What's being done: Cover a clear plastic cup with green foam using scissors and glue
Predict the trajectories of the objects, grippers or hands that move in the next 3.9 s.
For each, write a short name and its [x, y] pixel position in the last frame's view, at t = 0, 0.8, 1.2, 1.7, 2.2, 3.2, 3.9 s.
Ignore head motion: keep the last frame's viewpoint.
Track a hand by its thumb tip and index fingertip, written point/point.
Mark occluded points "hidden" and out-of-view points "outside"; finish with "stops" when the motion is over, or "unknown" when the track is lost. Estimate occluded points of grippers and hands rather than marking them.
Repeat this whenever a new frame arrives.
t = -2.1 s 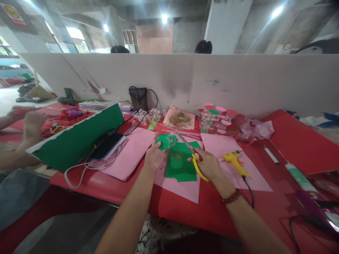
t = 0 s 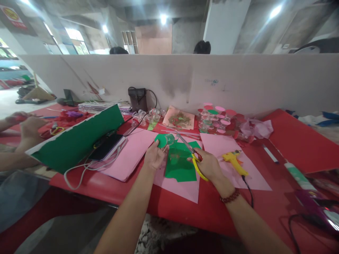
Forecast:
left hand: [159, 141]/[160, 142] [166, 144]/[165, 139] [163, 143]/[162, 135] [162, 142]/[162, 142] [161, 141]/[162, 141] [164, 144]/[165, 135] [162, 141]/[163, 133]

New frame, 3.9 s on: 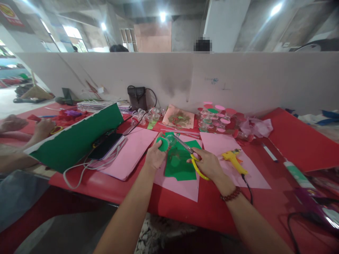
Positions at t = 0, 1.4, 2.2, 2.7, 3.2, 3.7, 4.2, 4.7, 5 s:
left hand: [162, 141]/[162, 133] [162, 141]/[163, 141] [161, 140]/[163, 138] [161, 140]/[163, 135] stops

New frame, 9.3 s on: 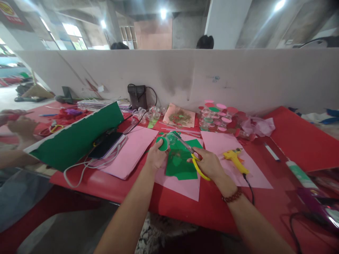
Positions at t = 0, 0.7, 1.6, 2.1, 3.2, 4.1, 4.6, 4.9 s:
left hand: [162, 140]/[165, 135] [164, 140]/[165, 133] [165, 141]/[166, 133] [166, 141]/[165, 132] [166, 143]/[166, 132] [167, 144]/[166, 132] [167, 144]/[166, 131] [170, 145]/[168, 135]

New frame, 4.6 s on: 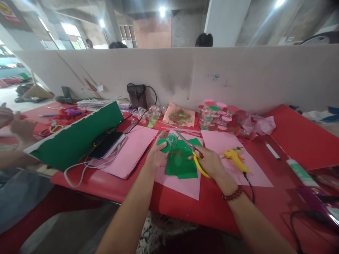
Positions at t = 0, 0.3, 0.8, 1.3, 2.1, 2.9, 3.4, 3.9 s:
left hand: [167, 143]/[165, 131] [170, 144]/[168, 134] [172, 147]/[169, 132] [171, 148]/[166, 130] [169, 148]/[164, 129] [169, 147]/[163, 129] [170, 149]/[163, 129] [170, 151]/[164, 129]

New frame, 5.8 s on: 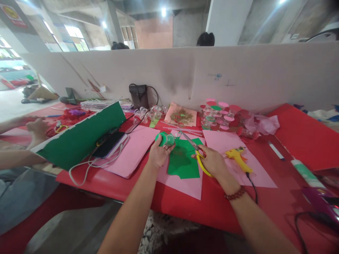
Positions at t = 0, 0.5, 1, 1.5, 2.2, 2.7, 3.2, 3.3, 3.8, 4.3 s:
clear plastic cup with green foam ends: [165, 140] [166, 139] [170, 141] [171, 141] [171, 139] [169, 137] [173, 141] [174, 141] [176, 143] [185, 149]
yellow-handled scissors: [197, 150] [195, 151] [196, 151] [196, 151] [198, 149] [194, 153] [194, 155] [194, 155] [194, 156] [198, 169]
left hand: [161, 135]/[165, 138] [164, 139]/[165, 138] [166, 139]/[169, 138] [169, 140]/[171, 140] [167, 139]/[172, 138] [159, 135]/[170, 138] [168, 137]/[175, 142] [168, 137]/[175, 142] [166, 135]/[177, 143] unknown
right hand: [194, 154]/[196, 150] [192, 155]/[195, 147] [194, 155]/[195, 148] [196, 155]/[196, 148] [194, 153]/[197, 149] [197, 158]/[196, 151] [197, 161]/[195, 152] [197, 161]/[195, 153] [195, 158]/[195, 151] [187, 156]/[185, 149]

